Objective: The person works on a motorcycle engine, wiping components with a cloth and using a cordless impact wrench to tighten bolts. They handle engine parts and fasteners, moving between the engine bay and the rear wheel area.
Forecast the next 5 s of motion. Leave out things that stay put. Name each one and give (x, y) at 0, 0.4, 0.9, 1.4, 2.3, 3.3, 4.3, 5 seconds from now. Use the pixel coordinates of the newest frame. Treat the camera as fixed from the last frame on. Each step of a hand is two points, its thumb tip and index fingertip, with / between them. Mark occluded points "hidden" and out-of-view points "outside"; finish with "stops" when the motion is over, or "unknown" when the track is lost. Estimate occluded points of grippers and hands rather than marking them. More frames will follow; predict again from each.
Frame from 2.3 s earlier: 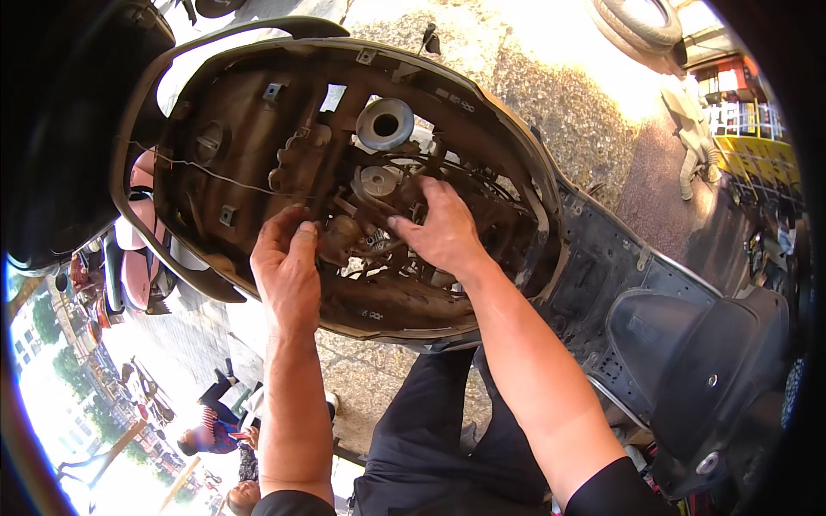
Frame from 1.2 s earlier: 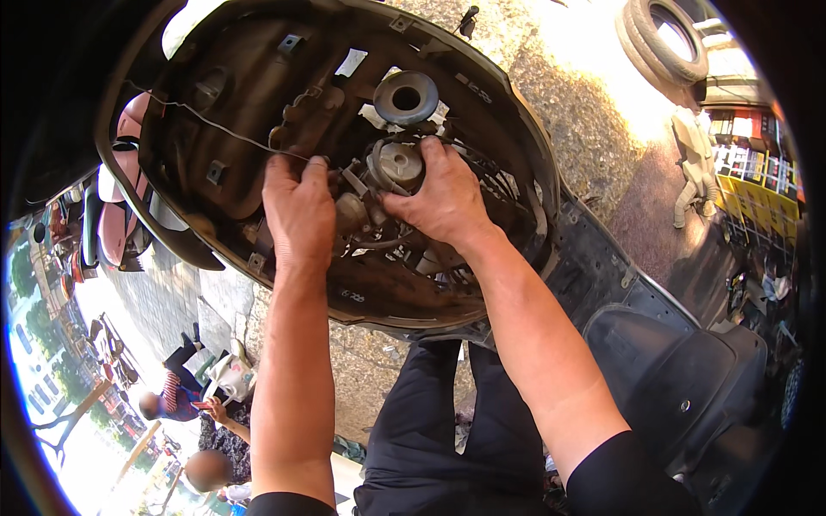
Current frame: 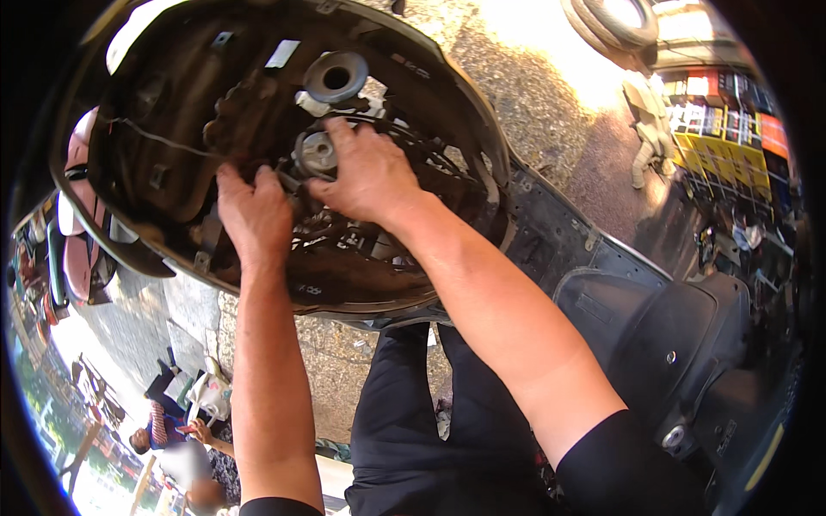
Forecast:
metal carburetor with round cap: (316, 159) (315, 156) (321, 156) (345, 164) (338, 180) hidden (357, 176) (374, 193)
thin bent metal wire: (165, 141) (160, 137) (179, 138) (177, 139) (190, 222) (393, 81) (395, 83) (371, 96)
left hand: (262, 163)/(248, 153) (271, 166)/(248, 158) (295, 185)/(295, 158) (269, 158)/(250, 155) (58, 190)/(73, 175) (383, 133)/(355, 132) (370, 193)/(357, 187) (355, 184)/(350, 187)
right hand: (317, 185)/(335, 126) (317, 188)/(335, 127) (326, 188)/(344, 126) (346, 192)/(361, 131) (334, 209)/(345, 137) (364, 211)/(353, 151) (387, 211)/(357, 177) (381, 250)/(388, 213)

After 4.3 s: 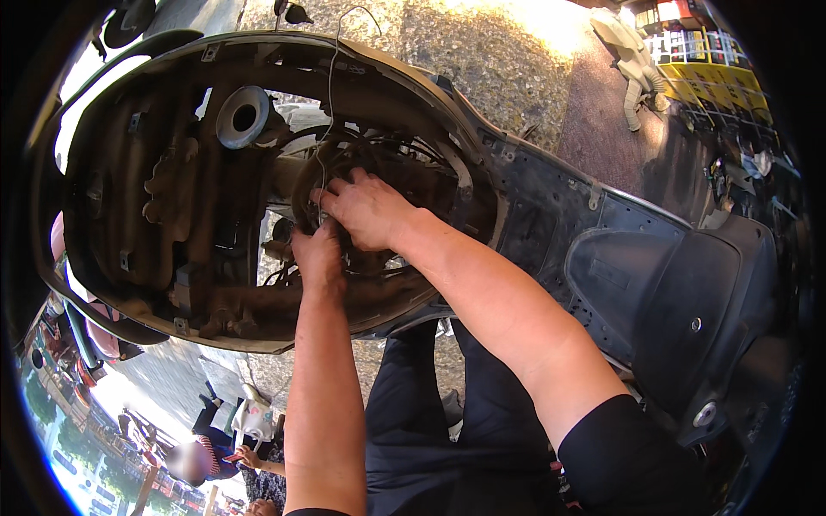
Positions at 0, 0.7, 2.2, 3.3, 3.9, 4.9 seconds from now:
metal carburetor with round cap: (323, 193) (347, 211) stops
thin bent metal wire: (330, 90) (303, 113) hidden hidden hidden hidden
stained white cloth: hidden (529, 333) (484, 323) outside outside (722, 445)
left hand: (336, 209)/(325, 204) (313, 207)/(312, 209) (441, 385)/(440, 379) outside outside (709, 460)/(713, 456)
right hand: (357, 223)/(319, 196) (353, 269)/(351, 229) (505, 325)/(512, 315) outside outside (720, 471)/(729, 456)

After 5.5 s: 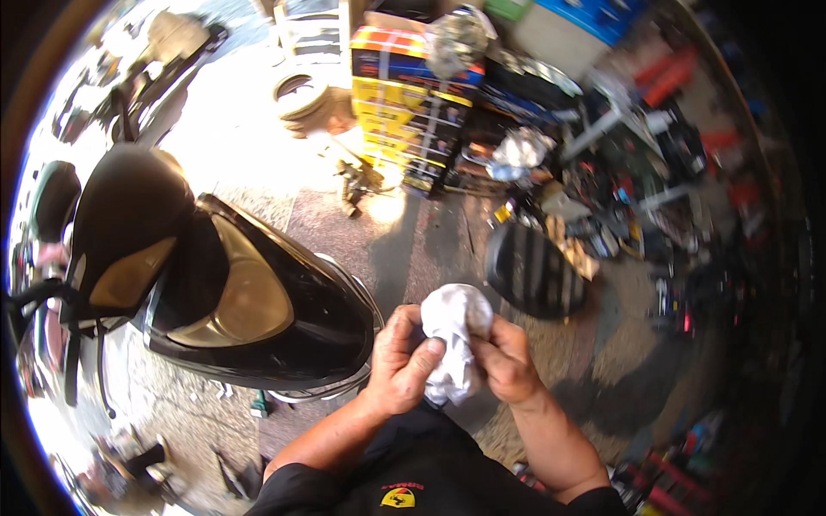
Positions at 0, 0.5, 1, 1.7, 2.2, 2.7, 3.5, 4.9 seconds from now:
stained white cloth: (453, 335) (429, 114) (259, 48) (139, 75) (100, 140) (97, 176) (138, 242) (145, 251)
left hand: (441, 340)/(438, 320) (390, 139)/(390, 136) (280, 73)/(264, 62) (199, 101)/(195, 112) (179, 145)/(180, 154) (150, 172)/(154, 183) (153, 259)/(154, 284) (135, 269)/(131, 286)
right hand: (470, 337)/(456, 316) (417, 100)/(399, 102) (259, 53)/(256, 57) (139, 74)/(138, 83) (99, 138)/(97, 149) (96, 177)/(93, 186) (135, 240)/(138, 249) (142, 263)/(147, 268)

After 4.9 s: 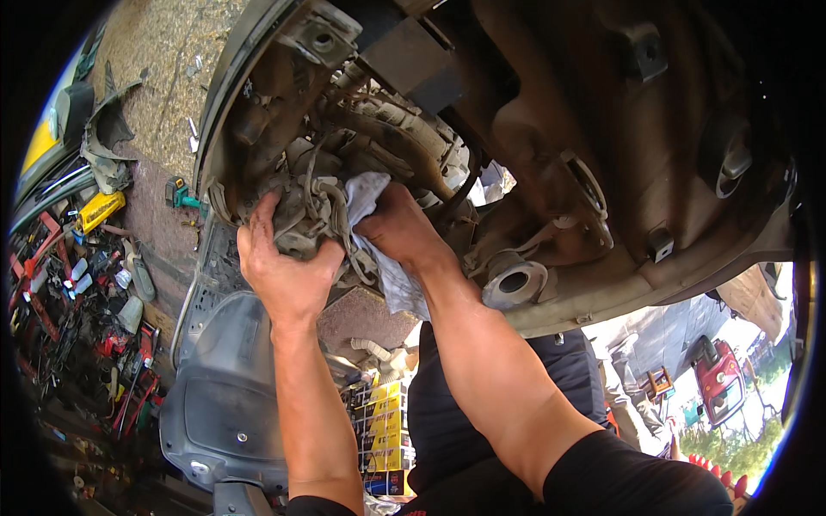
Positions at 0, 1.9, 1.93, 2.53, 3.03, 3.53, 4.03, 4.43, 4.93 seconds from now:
metal carburetor with round cap: (307, 219) (316, 229) (316, 229) (312, 234) (294, 231) (305, 240) (302, 237) (306, 241) (290, 246)
stained white cloth: (381, 239) (375, 187) (374, 187) (374, 212) (341, 225) (371, 279) (389, 274) (392, 233) (353, 244)
left hand: (320, 236)/(276, 197) (314, 251)/(285, 223) (314, 252)/(285, 223) (309, 253)/(279, 227) (305, 252)/(266, 222) (316, 267)/(277, 232) (320, 263)/(277, 228) (291, 270)/(265, 238) (291, 274)/(263, 245)
right hand: (350, 224)/(347, 202) (367, 217)/(377, 194) (364, 216)/(375, 195) (383, 209)/(380, 194) (353, 257)/(335, 232) (355, 253)/(341, 247) (376, 221)/(358, 224) (404, 205)/(391, 197) (347, 245)/(332, 240)

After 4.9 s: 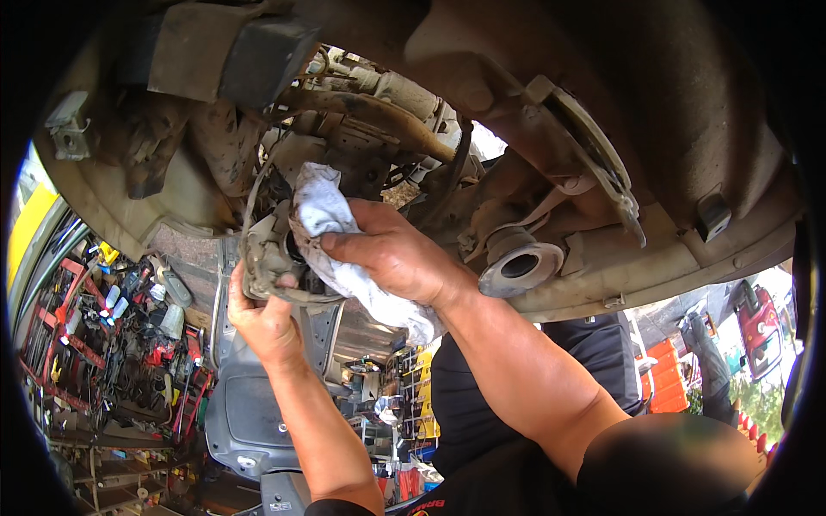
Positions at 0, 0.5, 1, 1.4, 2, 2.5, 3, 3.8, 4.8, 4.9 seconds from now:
metal carburetor with round cap: (274, 252) (289, 246) (293, 247) (303, 249) (314, 238) (367, 230) (385, 202) (336, 177) (372, 159) (373, 158)
stained white cloth: (336, 239) (360, 235) (342, 184) (369, 181) (383, 200) (444, 282) hidden hidden hidden hidden
left hand: (287, 275)/(255, 251) (320, 264)/(278, 237) (318, 262)/(274, 236) (327, 264)/(281, 237) (338, 253)/(294, 224) (398, 248)/(337, 218) (431, 213)/(375, 184) (364, 186)/(314, 191) (404, 197)/(387, 184) (414, 192)/(405, 178)
right hand: (325, 243)/(314, 237) (366, 201)/(349, 190) (343, 221)/(334, 194) (371, 212)/(377, 199) (382, 249)/(371, 231) (436, 268)/(437, 246) (430, 318)/(415, 279) (303, 193)/(317, 138) (329, 161)/(299, 131) (324, 158)/(297, 128)

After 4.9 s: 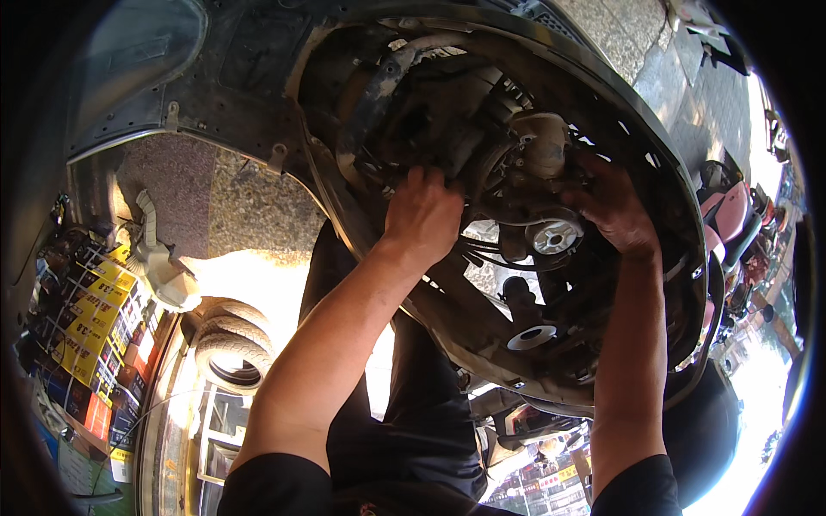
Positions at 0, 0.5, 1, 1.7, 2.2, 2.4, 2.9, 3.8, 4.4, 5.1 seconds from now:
metal carburetor with round cap: (549, 222) (518, 213) (517, 220) (499, 197) (503, 191) (513, 186) (512, 188) (503, 189) (505, 188) (508, 183)
left hand: (441, 209)/(448, 197) (430, 220)/(432, 202) (440, 229)/(443, 210) (427, 218)/(432, 208) (432, 223)/(427, 206) (426, 218)/(429, 203) (438, 247)/(439, 235) (442, 249)/(444, 241) (446, 251)/(445, 238) (452, 242)/(443, 234)
right hand: (562, 196)/(557, 156) (526, 186)/(517, 152) (530, 191)/(528, 163) (506, 172)/(487, 156) (493, 168)/(490, 131) (503, 161)/(499, 126) (504, 160)/(496, 125) (484, 165)/(473, 143) stops

